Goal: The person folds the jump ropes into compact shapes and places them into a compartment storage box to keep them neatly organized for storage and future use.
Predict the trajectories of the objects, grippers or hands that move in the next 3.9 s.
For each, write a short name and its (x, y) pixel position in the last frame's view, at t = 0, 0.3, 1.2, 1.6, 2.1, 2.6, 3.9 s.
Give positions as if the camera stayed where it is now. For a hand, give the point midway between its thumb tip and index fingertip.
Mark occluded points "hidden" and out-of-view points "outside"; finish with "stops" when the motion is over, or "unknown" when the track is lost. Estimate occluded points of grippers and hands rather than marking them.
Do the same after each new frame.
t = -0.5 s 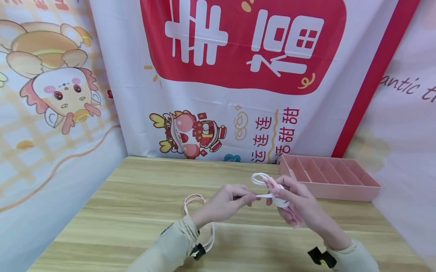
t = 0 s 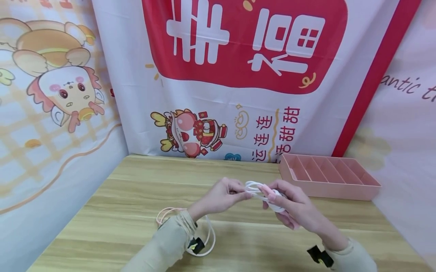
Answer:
pink and white jump rope: (274, 203) (273, 204) (263, 207) (268, 198) (271, 192) (271, 194) (269, 200)
left hand: (249, 196) (244, 191) (248, 192) (254, 191) (253, 187) (255, 194) (258, 201)
right hand: (264, 196) (264, 200) (248, 203) (253, 194) (257, 188) (257, 189) (255, 191)

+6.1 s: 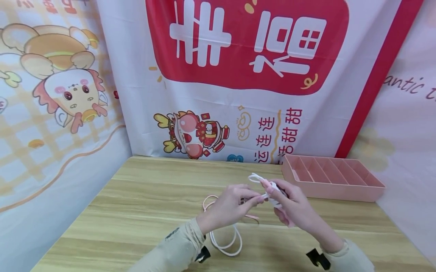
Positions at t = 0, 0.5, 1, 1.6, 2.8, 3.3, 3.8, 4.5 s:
pink and white jump rope: (274, 196) (277, 195) (280, 194) (281, 196) (268, 212) (262, 212) (265, 199) (269, 193)
left hand: (260, 200) (260, 199) (258, 196) (254, 192) (245, 189) (249, 196) (256, 195) (254, 188)
right hand: (261, 187) (264, 187) (267, 185) (268, 185) (254, 200) (250, 214) (252, 197) (256, 186)

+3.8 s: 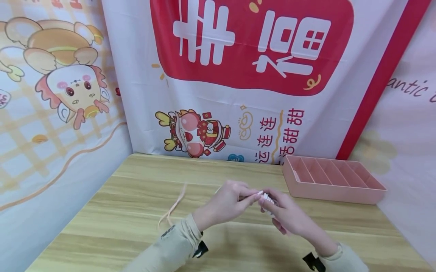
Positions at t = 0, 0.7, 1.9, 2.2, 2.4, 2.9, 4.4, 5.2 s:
pink and white jump rope: (267, 199) (271, 194) (272, 193) (271, 196) (274, 196) (277, 196) (280, 192) (278, 195)
left hand: (258, 196) (256, 188) (254, 193) (253, 195) (254, 195) (251, 191) (223, 167) (221, 174)
right hand: (254, 197) (258, 187) (265, 180) (263, 183) (262, 185) (266, 186) (269, 187) (263, 192)

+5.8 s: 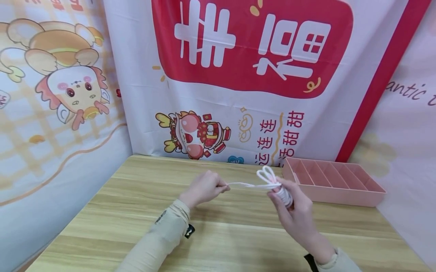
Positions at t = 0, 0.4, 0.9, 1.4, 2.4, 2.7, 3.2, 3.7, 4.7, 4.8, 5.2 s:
pink and white jump rope: (283, 194) (293, 183) (274, 200) (258, 236) (262, 200) (276, 190) (280, 189) (277, 192) (276, 194) (275, 197) (257, 227)
left hand: (225, 190) (226, 191) (225, 190) (221, 180) (243, 188) (247, 200) (250, 208) (246, 206) (238, 196) (238, 197) (234, 206)
right hand: (269, 188) (281, 177) (265, 193) (245, 242) (253, 202) (263, 187) (273, 175) (273, 172) (272, 180) (269, 183) (251, 223)

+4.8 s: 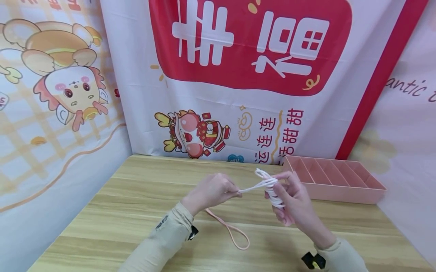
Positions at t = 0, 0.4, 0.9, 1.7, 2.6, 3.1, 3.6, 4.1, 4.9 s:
pink and white jump rope: (275, 196) (257, 226) (254, 220) (263, 208) (265, 202) (272, 196) (275, 194) (273, 199) (254, 216)
left hand: (237, 197) (234, 205) (241, 201) (252, 197) (252, 191) (251, 189) (244, 189) (238, 184) (242, 195)
right hand: (268, 182) (251, 222) (243, 224) (251, 194) (257, 187) (265, 181) (267, 180) (264, 190) (247, 224)

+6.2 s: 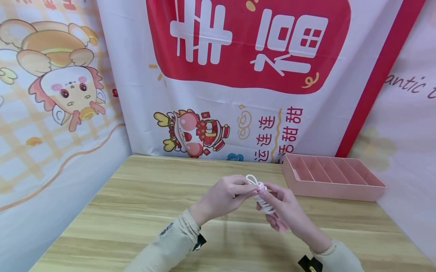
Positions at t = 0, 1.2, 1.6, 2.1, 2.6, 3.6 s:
pink and white jump rope: (265, 202) (269, 199) (271, 198) (277, 198) (278, 199) (270, 212)
left hand: (254, 192) (255, 195) (257, 196) (253, 198) (248, 197) (232, 196)
right hand: (254, 188) (256, 186) (259, 186) (267, 188) (266, 187) (255, 200)

